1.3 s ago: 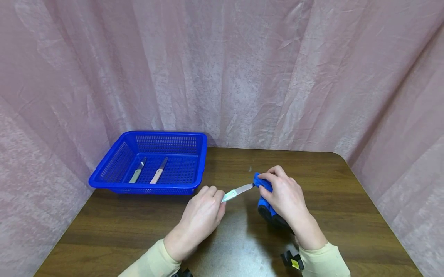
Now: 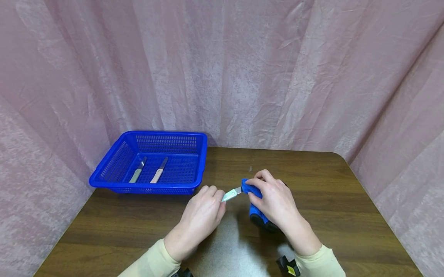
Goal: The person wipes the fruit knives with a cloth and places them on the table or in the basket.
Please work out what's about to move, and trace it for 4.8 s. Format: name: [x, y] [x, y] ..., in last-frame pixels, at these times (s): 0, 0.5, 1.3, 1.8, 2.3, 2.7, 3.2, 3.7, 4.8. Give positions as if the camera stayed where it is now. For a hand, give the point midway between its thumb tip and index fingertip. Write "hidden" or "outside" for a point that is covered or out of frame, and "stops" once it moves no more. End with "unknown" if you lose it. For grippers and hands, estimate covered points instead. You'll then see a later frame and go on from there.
blue and black cloth: [259, 206] [264, 204] [268, 201] [268, 201] [267, 201] [266, 202] [265, 202] [262, 204] [261, 205]
right hand: [246, 188] [253, 184] [257, 178] [256, 178] [255, 178] [255, 179] [252, 180] [248, 184] [247, 187]

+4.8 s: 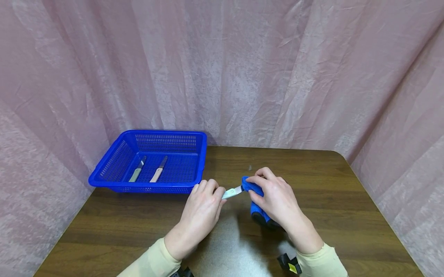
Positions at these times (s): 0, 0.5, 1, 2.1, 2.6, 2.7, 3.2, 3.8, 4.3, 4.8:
right hand: [246, 186] [251, 182] [255, 179] [246, 186] [251, 183] [252, 182] [256, 179] [250, 182] [242, 189] [245, 187]

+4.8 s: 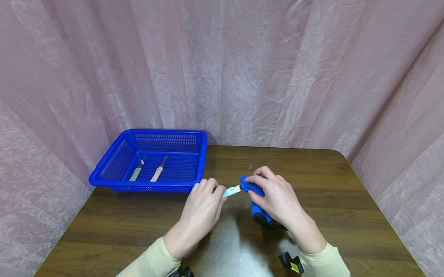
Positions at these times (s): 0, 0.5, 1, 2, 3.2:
mint-handled fruit knife: [232, 191] [232, 191] [232, 191] [232, 190] [212, 174]
blue and black cloth: [261, 204] [265, 201] [267, 200] [269, 198] [270, 195]
left hand: [223, 193] [222, 193] [223, 193] [221, 193] [203, 179]
right hand: [246, 186] [251, 181] [255, 178] [258, 175] [258, 174]

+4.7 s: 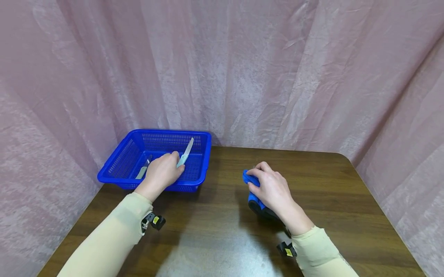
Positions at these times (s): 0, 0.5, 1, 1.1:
mint-handled fruit knife: [185, 157] [185, 162] [185, 165] [184, 167]
left hand: [178, 165] [179, 170] [179, 173] [179, 174]

